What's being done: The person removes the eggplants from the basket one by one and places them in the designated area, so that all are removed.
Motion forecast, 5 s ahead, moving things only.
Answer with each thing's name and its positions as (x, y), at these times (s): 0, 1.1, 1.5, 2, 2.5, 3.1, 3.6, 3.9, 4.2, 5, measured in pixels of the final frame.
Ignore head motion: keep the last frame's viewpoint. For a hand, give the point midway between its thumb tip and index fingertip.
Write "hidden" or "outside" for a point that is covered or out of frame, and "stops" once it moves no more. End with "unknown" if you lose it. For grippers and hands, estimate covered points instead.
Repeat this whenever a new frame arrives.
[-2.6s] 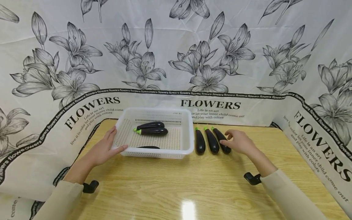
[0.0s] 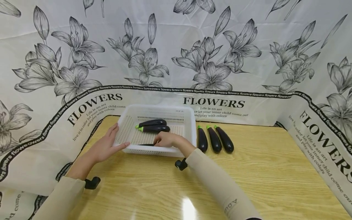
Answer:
dark purple eggplant: (148, 145) (155, 138) (163, 133) (170, 130) (180, 128) (193, 128) (213, 128) (224, 127) (231, 127) (239, 135)
right hand: (159, 146) (168, 140) (177, 139) (184, 136) (193, 133) (207, 134) (226, 134) (235, 133) (243, 132) (250, 139)

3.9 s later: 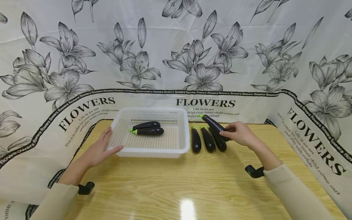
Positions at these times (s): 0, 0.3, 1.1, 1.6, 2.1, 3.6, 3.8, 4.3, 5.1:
dark purple eggplant: (216, 126) (223, 126) (231, 134) (229, 134) (226, 135) stops
right hand: (226, 131) (234, 131) (241, 137) (239, 139) (237, 138) (230, 135) (225, 134) (208, 133) (179, 134)

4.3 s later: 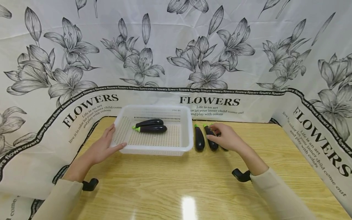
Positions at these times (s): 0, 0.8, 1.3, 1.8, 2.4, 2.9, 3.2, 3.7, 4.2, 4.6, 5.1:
dark purple eggplant: (151, 129) (151, 129) (151, 129) (151, 129) (149, 130) (151, 131) (152, 132) (152, 131) (157, 118) (171, 115) (194, 119)
right hand: (212, 132) (183, 133) (170, 129) (162, 124) (163, 129) (161, 130) (163, 131) (163, 132) (168, 123) (181, 117) (203, 121)

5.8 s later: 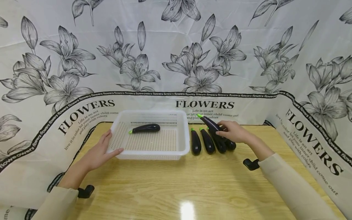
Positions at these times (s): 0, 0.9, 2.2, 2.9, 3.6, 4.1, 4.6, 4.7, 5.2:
dark purple eggplant: (213, 126) (237, 135) (235, 136) stops
right hand: (221, 129) (245, 135) (244, 135) (229, 127) (193, 122) (172, 119) (158, 120) (157, 121) (156, 126)

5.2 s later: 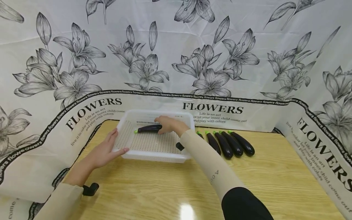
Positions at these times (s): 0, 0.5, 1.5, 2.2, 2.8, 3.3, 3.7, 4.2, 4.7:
dark purple eggplant: (150, 129) (150, 131) (162, 119) (181, 124) (193, 128) (210, 131) (225, 132) (241, 130) (255, 135)
right hand: (162, 127) (161, 130) (175, 122) (193, 127) (206, 134) (223, 137) (236, 137) (251, 136) (265, 139)

